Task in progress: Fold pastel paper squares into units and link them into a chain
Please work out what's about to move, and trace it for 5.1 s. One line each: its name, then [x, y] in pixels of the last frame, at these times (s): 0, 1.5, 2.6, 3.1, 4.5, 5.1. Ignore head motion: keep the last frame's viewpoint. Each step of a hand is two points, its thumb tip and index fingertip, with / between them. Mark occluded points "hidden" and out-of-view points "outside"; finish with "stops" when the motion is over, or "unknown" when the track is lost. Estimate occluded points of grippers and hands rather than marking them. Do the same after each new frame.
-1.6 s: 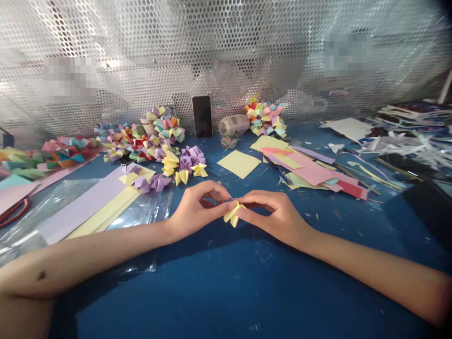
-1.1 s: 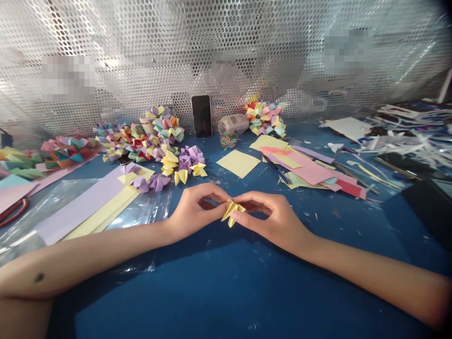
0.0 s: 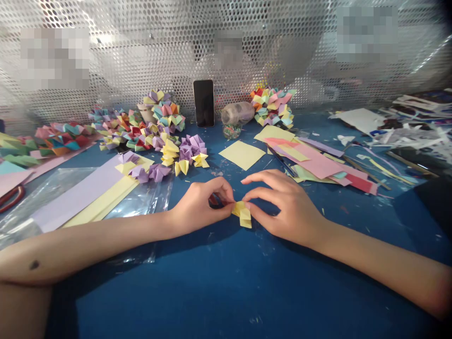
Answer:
left hand: [232, 205]/[231, 201] [231, 212]/[241, 209] [236, 211]/[239, 212] [238, 213]/[239, 212] [236, 217]/[237, 210] [230, 219]/[244, 222]
right hand: [251, 202]/[247, 205] [249, 215]/[243, 215] [254, 221]/[244, 217] [256, 224]/[244, 219] [261, 229]/[247, 217] [260, 229]/[247, 220]

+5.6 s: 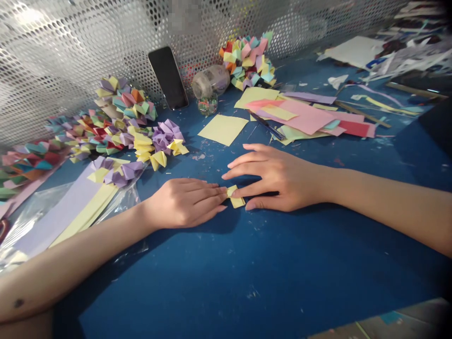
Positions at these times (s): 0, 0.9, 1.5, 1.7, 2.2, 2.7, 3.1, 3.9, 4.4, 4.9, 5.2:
yellow folded origami unit: [235, 196] [232, 196] [234, 200] [236, 202] [231, 205] [232, 208] [232, 206] [232, 211] [236, 226] [233, 206] [235, 206]
left hand: [218, 209]/[228, 204] [217, 201]/[226, 190] [221, 198]/[223, 186] [221, 196]/[222, 187] [220, 196]/[221, 186] [221, 215]/[229, 196] [220, 206]/[228, 196] [220, 212]/[225, 203] [217, 218]/[227, 221] [212, 206]/[223, 206] [214, 210]/[224, 212]
right hand: [247, 206]/[234, 200] [244, 193]/[236, 189] [241, 195]/[238, 199] [242, 198]/[241, 202] [241, 200]/[240, 202] [248, 207]/[246, 212] [239, 205]/[245, 202] [234, 204]/[229, 205] [238, 217]/[231, 216] [237, 222]/[227, 202] [236, 206]/[233, 205]

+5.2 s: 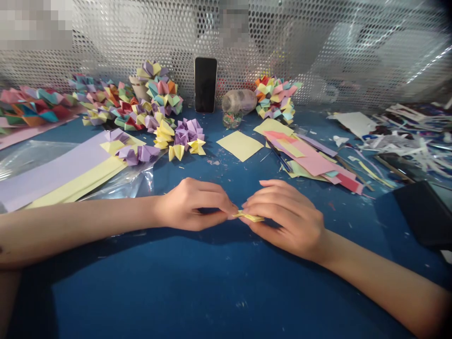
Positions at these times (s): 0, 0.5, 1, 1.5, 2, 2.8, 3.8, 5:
yellow folded origami unit: [249, 217] [248, 216] [249, 219] [247, 221] [238, 201] [238, 197] [239, 201] [240, 188]
left hand: [228, 214]/[238, 219] [227, 219]/[241, 221] [232, 230]/[237, 227] [230, 227]/[238, 225] [238, 213]/[244, 201] [236, 205]/[238, 200] [237, 203]/[242, 191] [236, 197]/[241, 184]
right hand: [246, 217]/[247, 216] [250, 215]/[248, 218] [255, 215]/[251, 220] [253, 217]/[250, 224] [247, 202]/[250, 202] [246, 195]/[244, 201] [256, 196]/[247, 195] [253, 190]/[245, 179]

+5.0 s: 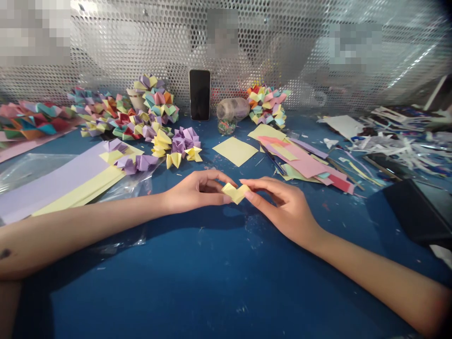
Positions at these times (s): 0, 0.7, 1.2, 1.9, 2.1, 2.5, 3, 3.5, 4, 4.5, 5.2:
yellow folded origami unit: [236, 193] [233, 195] [235, 192] [230, 197] [231, 196] [230, 196] [234, 196] [236, 201] stops
left hand: [232, 202]/[236, 189] [233, 205]/[228, 195] [233, 200]/[230, 193] [233, 203]/[229, 200] [232, 202]/[231, 198] [233, 203]/[232, 195] [232, 201]/[235, 186] [231, 204]/[232, 198] [233, 209]/[231, 205] [233, 203]/[231, 199] [232, 202]/[232, 198]
right hand: [248, 195]/[240, 184] [241, 202]/[241, 195] [246, 199]/[245, 197] [245, 205]/[239, 200] [247, 201]/[240, 197] [241, 205]/[237, 194] [243, 199]/[239, 193] [240, 203]/[240, 198] [240, 202]/[239, 202] [242, 202]/[238, 200] [241, 202]/[240, 192]

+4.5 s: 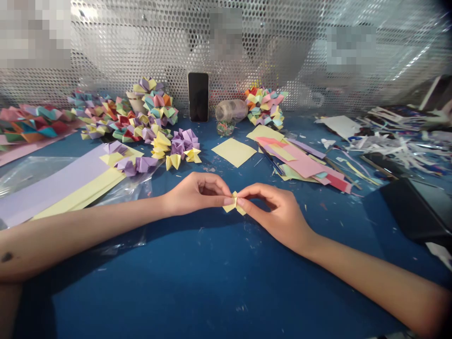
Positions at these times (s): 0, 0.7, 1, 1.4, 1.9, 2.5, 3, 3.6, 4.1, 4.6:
yellow folded origami unit: [234, 202] [234, 203] [234, 209] [238, 207] [244, 172] [235, 134] [193, 85] [195, 167] [203, 171] [200, 174]
left hand: [232, 203]/[230, 199] [231, 202]/[231, 198] [232, 205]/[230, 202] [231, 201]/[232, 189] [240, 200]/[235, 191] [230, 145]/[218, 148] [187, 77]/[188, 99] [198, 165]/[194, 170] [210, 182]/[189, 171] [208, 189]/[186, 178]
right hand: [240, 202]/[236, 200] [240, 202]/[238, 193] [238, 205]/[237, 192] [242, 201]/[244, 192] [251, 173]/[250, 163] [233, 142]/[231, 140] [206, 79]/[199, 89] [203, 162]/[201, 166] [211, 166]/[209, 171] [210, 168]/[208, 171]

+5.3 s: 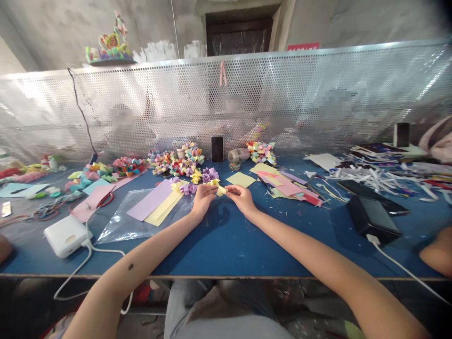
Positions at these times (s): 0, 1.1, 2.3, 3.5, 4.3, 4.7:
yellow folded origami unit: [220, 190] [203, 181] hidden hidden hidden hidden
yellow paper square: [241, 179] [241, 179] [245, 175] [229, 177] stops
right hand: [226, 188]/[225, 186] [208, 191]/[201, 189] [255, 173]/[251, 170] [232, 180]/[234, 170] stops

